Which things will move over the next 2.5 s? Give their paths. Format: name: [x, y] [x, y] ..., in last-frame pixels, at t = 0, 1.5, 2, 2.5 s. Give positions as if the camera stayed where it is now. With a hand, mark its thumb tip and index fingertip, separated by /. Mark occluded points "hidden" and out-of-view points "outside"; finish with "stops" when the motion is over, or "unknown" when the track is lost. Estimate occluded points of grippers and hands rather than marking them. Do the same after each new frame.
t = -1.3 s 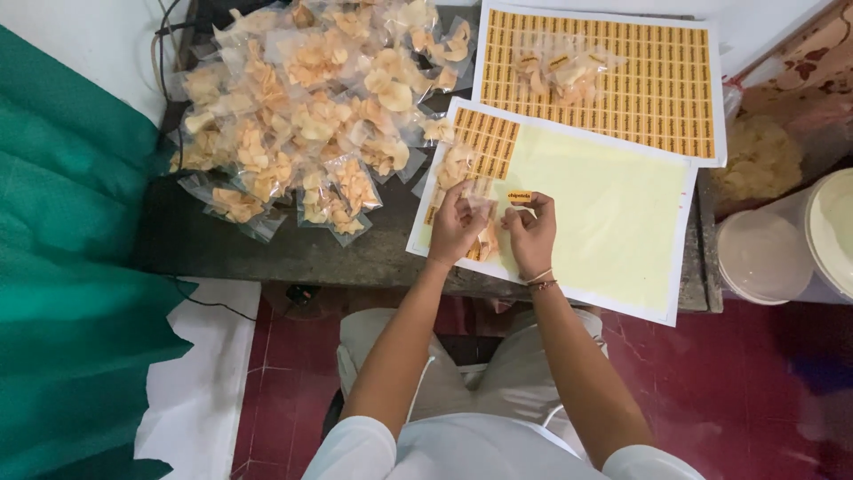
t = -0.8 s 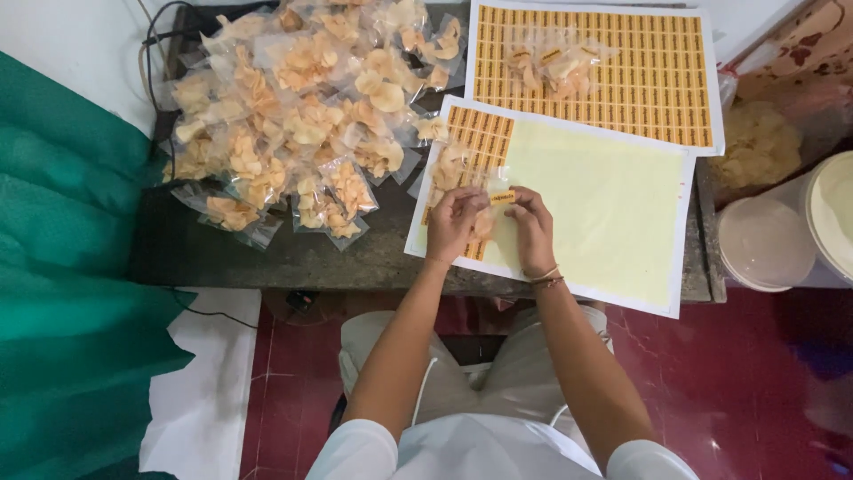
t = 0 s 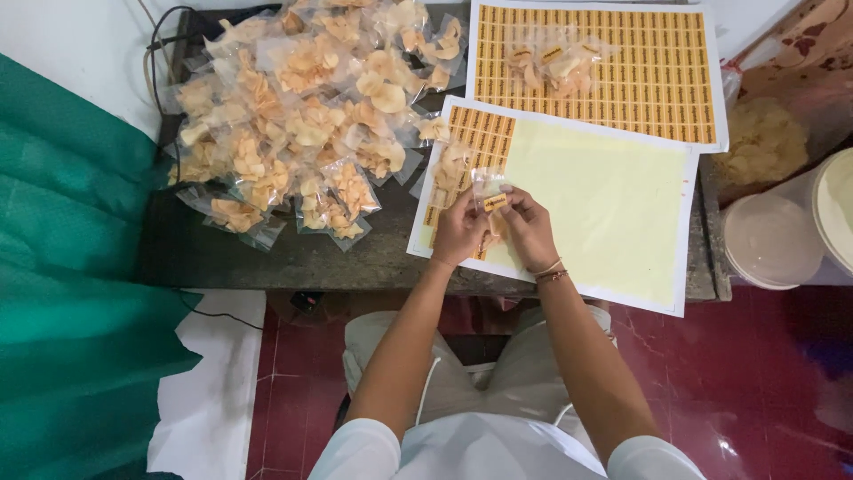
left hand: [488, 211]/[485, 179] [479, 214]/[463, 171] [483, 211]/[491, 193] [484, 208]/[489, 196]

